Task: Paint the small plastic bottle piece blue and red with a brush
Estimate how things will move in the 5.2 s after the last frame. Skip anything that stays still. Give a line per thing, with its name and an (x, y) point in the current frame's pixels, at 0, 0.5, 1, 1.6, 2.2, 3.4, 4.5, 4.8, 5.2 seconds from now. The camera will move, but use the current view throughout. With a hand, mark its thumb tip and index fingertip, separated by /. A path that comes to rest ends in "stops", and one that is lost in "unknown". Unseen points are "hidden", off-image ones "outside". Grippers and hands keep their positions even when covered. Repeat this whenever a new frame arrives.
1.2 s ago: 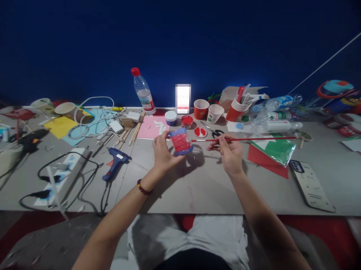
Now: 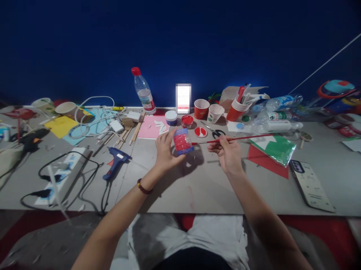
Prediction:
red and blue painted bottle piece: (182, 142) (182, 143) (186, 148) (187, 148) (186, 147) (187, 149) (184, 145) stops
long red paintbrush: (235, 139) (235, 140) (239, 142) (240, 141) (245, 140) (241, 145) (245, 146) (238, 144) (242, 141)
left hand: (183, 153)/(176, 129) (184, 154)/(175, 132) (190, 157)/(186, 137) (191, 157)/(186, 136) (190, 155)/(183, 134) (190, 156)/(186, 137) (187, 153)/(179, 133) (189, 155)/(182, 135) (188, 154)/(180, 134)
right hand: (221, 136)/(219, 140) (215, 138)/(215, 142) (216, 138)/(216, 143) (222, 136)/(220, 141) (224, 134)/(221, 139) (213, 140)/(212, 144) (218, 139)/(217, 143) (215, 140)/(213, 144) (222, 136)/(220, 141)

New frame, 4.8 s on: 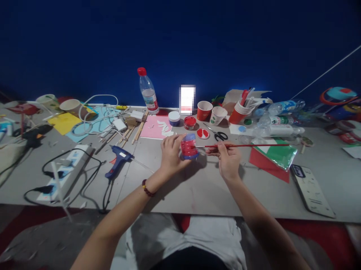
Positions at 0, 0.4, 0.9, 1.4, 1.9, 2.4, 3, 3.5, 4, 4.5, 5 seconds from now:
long red paintbrush: (241, 146) (246, 143) (245, 143) (244, 142) (238, 145) (244, 140) (273, 118) (209, 93) (201, 96) (204, 95) (205, 96)
right hand: (219, 141)/(216, 145) (226, 137)/(223, 142) (224, 138)/(222, 142) (222, 139)/(220, 143) (218, 143)/(215, 145) (224, 139)/(221, 142) (225, 118)/(224, 121) (194, 105)/(193, 110) (192, 109)/(191, 113) stops

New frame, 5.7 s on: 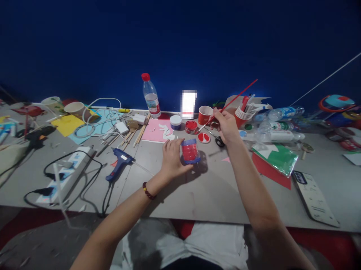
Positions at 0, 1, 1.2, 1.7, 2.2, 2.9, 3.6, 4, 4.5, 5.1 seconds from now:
long red paintbrush: (227, 106) (245, 151) (244, 151) (250, 149) (243, 149) (244, 145) (248, 146) (243, 147) (244, 148) (248, 147)
right hand: (212, 106)/(213, 116) (218, 146)/(217, 149) (217, 146)/(216, 150) (221, 143)/(220, 147) (217, 145)/(215, 149) (224, 142)/(224, 146) (223, 141)/(224, 145) (217, 146)/(215, 150) (220, 145)/(219, 148) (223, 143)/(222, 146)

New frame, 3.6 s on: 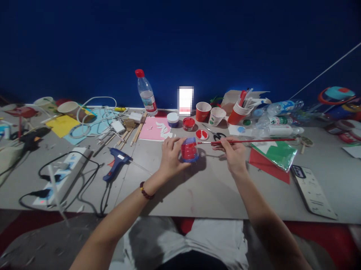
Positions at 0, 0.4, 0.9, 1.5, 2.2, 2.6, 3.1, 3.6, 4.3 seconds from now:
long red paintbrush: (245, 142) (240, 143) (242, 144) (245, 143) (248, 142) (240, 144) (238, 145) (247, 143) (246, 144)
right hand: (220, 137)/(221, 141) (214, 142)/(212, 147) (217, 141)/(216, 145) (220, 139)/(220, 143) (219, 138)/(220, 142) (213, 142)/(213, 147) (214, 143)/(213, 147) (220, 140)/(219, 144) (216, 142)/(215, 147)

